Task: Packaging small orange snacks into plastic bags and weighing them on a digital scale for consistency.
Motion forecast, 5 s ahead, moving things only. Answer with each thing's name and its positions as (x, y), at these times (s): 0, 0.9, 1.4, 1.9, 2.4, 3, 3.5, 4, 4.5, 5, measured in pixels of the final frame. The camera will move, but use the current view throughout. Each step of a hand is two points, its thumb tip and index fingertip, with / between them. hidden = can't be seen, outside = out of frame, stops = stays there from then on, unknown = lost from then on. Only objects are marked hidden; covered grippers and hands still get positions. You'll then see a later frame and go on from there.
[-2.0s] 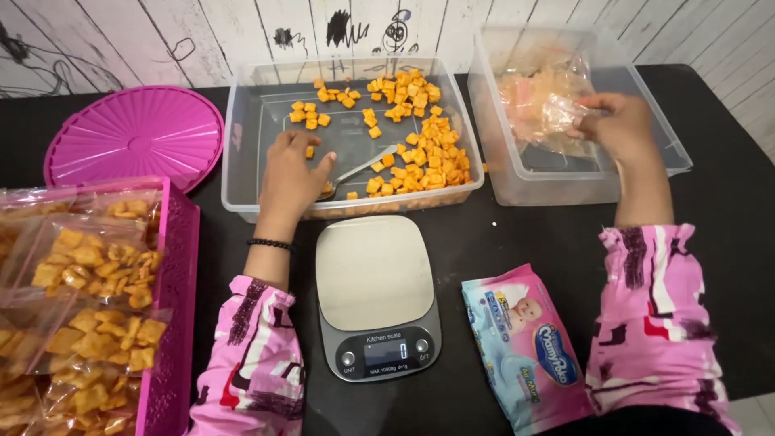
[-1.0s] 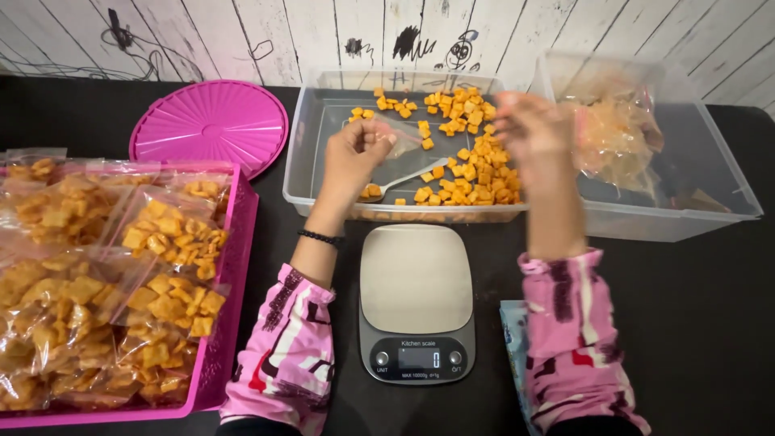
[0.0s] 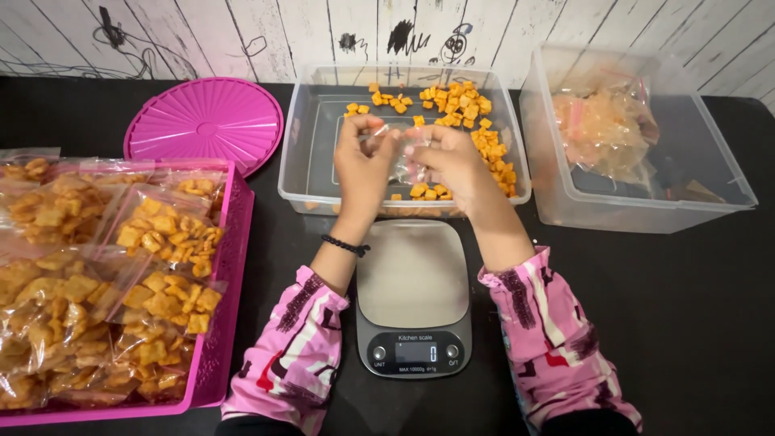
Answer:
metal spoon: (398, 173) (398, 173) (398, 173) (398, 173) (398, 173) (398, 173) (398, 173) (384, 161) (405, 80) (370, 153)
small clear zip bag: (401, 153) (393, 139) (396, 145) (392, 145) (405, 136) (415, 142) (363, 134) (328, 127) (315, 122) (313, 118)
left hand: (395, 134)/(379, 123) (359, 125)/(362, 130) (372, 128)/(369, 121) (359, 126)/(349, 126) (424, 166)/(417, 154) (431, 189)/(409, 93) (393, 148)/(358, 107) (357, 140)/(321, 118) (344, 130)/(308, 112) (343, 126)/(306, 104)
right hand: (408, 151)/(408, 133) (421, 137)/(421, 137) (419, 147)/(419, 149) (415, 144)/(418, 151) (412, 144)/(420, 152) (436, 148)/(437, 137) (423, 172)/(425, 139) (425, 163)/(424, 159) (440, 97)/(434, 92) (426, 149)/(415, 144)

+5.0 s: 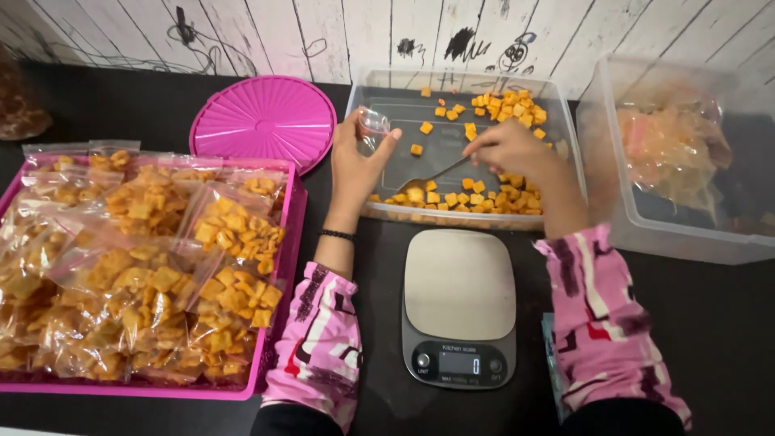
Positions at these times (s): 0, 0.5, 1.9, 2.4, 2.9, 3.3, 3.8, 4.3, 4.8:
metal spoon: (440, 173) (494, 186) (481, 160) (489, 130) (426, 189) (435, 185) (498, 130) (467, 150) (454, 144)
small clear zip bag: (372, 126) (373, 126) (422, 160) (398, 138) (365, 129) (362, 128) (407, 156) (410, 162) (405, 158)
left hand: (401, 136)/(365, 111) (400, 139)/(362, 109) (436, 186)/(423, 140) (414, 143)/(390, 122) (375, 125)/(358, 104) (382, 126)/(353, 99) (431, 163)/(399, 115) (430, 184)/(406, 125) (421, 170)/(400, 115)
right hand: (478, 161)/(466, 155) (537, 180)/(520, 171) (510, 155)/(494, 151) (530, 129)/(516, 118) (441, 179)/(434, 169) (468, 168)/(463, 167) (557, 109)/(553, 106) (482, 137)/(473, 130) (489, 126)/(476, 121)

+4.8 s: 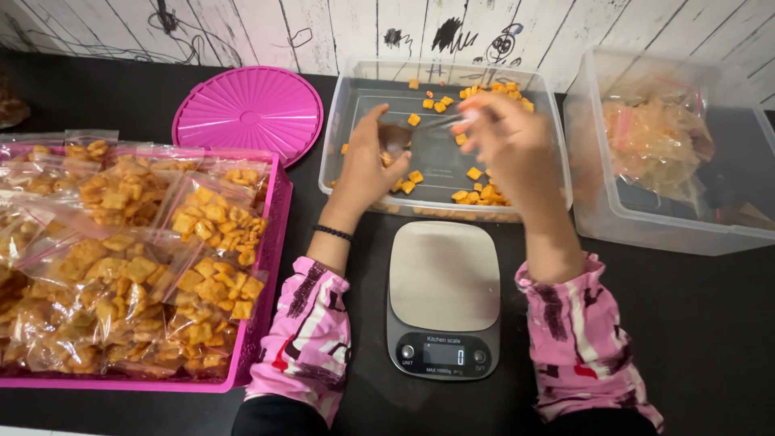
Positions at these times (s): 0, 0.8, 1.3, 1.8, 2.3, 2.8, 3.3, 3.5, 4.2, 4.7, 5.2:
metal spoon: (429, 126) (399, 177) (480, 115) (440, 98) (484, 177) (475, 187) stops
small clear zip bag: (391, 148) (343, 128) (367, 127) (387, 140) (403, 140) (454, 205) (464, 307) (474, 312) (442, 274) (440, 269) (437, 252)
left hand: (407, 160)/(385, 104) (364, 121)/(341, 87) (391, 134)/(362, 90) (406, 150)/(380, 102) (434, 144)/(412, 102) (486, 225)/(456, 161) (475, 277)/(469, 261) (473, 286)/(467, 270) (425, 243)/(428, 231) (420, 240)/(423, 229) (320, 227)/(322, 218)
right hand: (472, 114)/(460, 109) (425, 161)/(420, 167) (556, 88)/(540, 95) (494, 67)/(480, 75) (522, 173)/(528, 171) (428, 244)/(448, 189) (481, 265)/(472, 243) (476, 270)/(472, 258) (459, 239)/(465, 227) (468, 239)/(474, 223) (536, 239)/(543, 230)

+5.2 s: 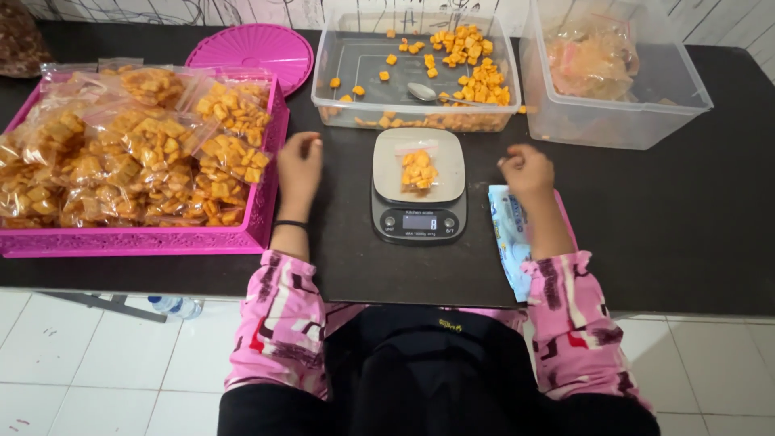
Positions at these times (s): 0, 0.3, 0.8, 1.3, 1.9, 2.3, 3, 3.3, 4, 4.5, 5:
small clear zip bag: (418, 168) (418, 168) (418, 168) (411, 163) (413, 121) (308, 113) outside (2, 47) (84, 78) hidden hidden
left hand: (316, 140)/(317, 134) (313, 146)/(316, 142) (327, 148)/(330, 145) (381, 140)/(379, 122) (395, 105)/(391, 102) (280, 92)/(277, 97) outside outside (56, 56)/(55, 79) (299, 45)/(294, 19) (387, 101)/(370, 78)
right hand: (505, 158)/(510, 151) (502, 162)/(504, 156) (490, 149)/(493, 143) (421, 128)/(419, 124) (432, 83)/(432, 86) (461, 80)/(461, 80) (395, 45)/(391, 47) (359, 49)/(357, 47) (357, 63)/(357, 65) (438, 80)/(438, 62) (595, 91)/(605, 86)

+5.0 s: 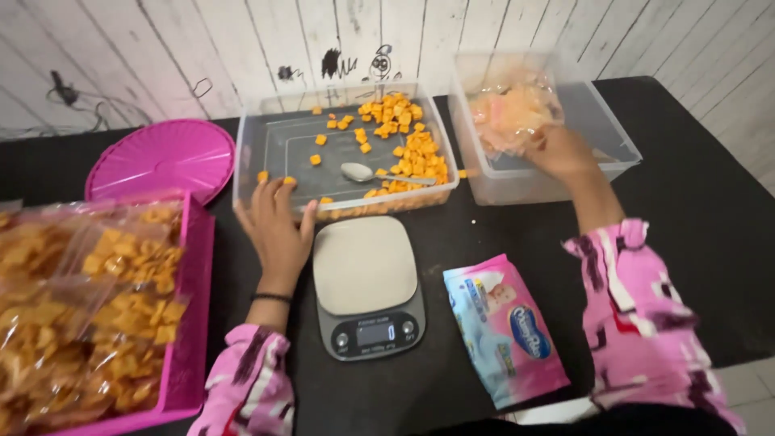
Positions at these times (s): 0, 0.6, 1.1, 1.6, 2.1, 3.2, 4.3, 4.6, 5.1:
small clear zip bag: hidden hidden hidden (463, 82) (367, 132) (591, 68) (355, 122) (342, 124) (343, 149)
left hand: (316, 202)/(293, 184) (310, 208)/(296, 200) (309, 209)/(296, 201) (320, 188)/(307, 177) (363, 171)/(358, 167) (484, 108)/(479, 84) (313, 155)/(292, 116) (347, 143)/(336, 133) (336, 160)/(329, 153)
right hand: (525, 151)/(534, 142) (504, 187)/(516, 173) (506, 183)/(508, 178) (485, 97)/(485, 82) (380, 122)/(384, 117) (588, 89)/(598, 88) (357, 139)/(360, 135) (343, 147)/(351, 148) (359, 145)/(361, 142)

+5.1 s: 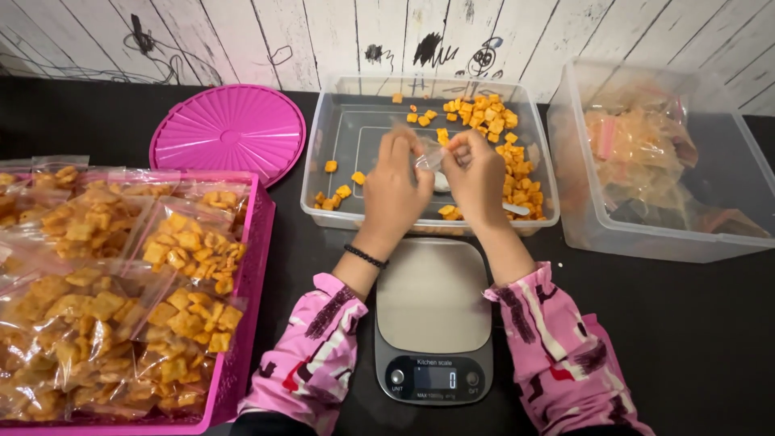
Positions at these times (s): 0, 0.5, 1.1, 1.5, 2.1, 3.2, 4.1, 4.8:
metal spoon: (466, 193) (466, 193) (463, 192) (461, 191) (531, 131) (440, 184) (436, 147) (410, 176)
small clear zip bag: (431, 155) (431, 144) (427, 165) (402, 155) (351, 145) (367, 136) (388, 162) (343, 137)
left hand: (422, 169)/(417, 159) (403, 152)/(393, 124) (432, 200)/(425, 139) (420, 177)/(399, 131) (371, 153)/(336, 140) (388, 156)/(349, 114) (403, 181)/(391, 138) (360, 136)/(325, 108)
right hand: (447, 151)/(450, 150) (447, 161)/(453, 155) (439, 171)/(437, 166) (474, 191)/(484, 181) (552, 127)/(545, 132) (463, 157)/(461, 166) (460, 130)/(449, 133) (436, 163)/(434, 165)

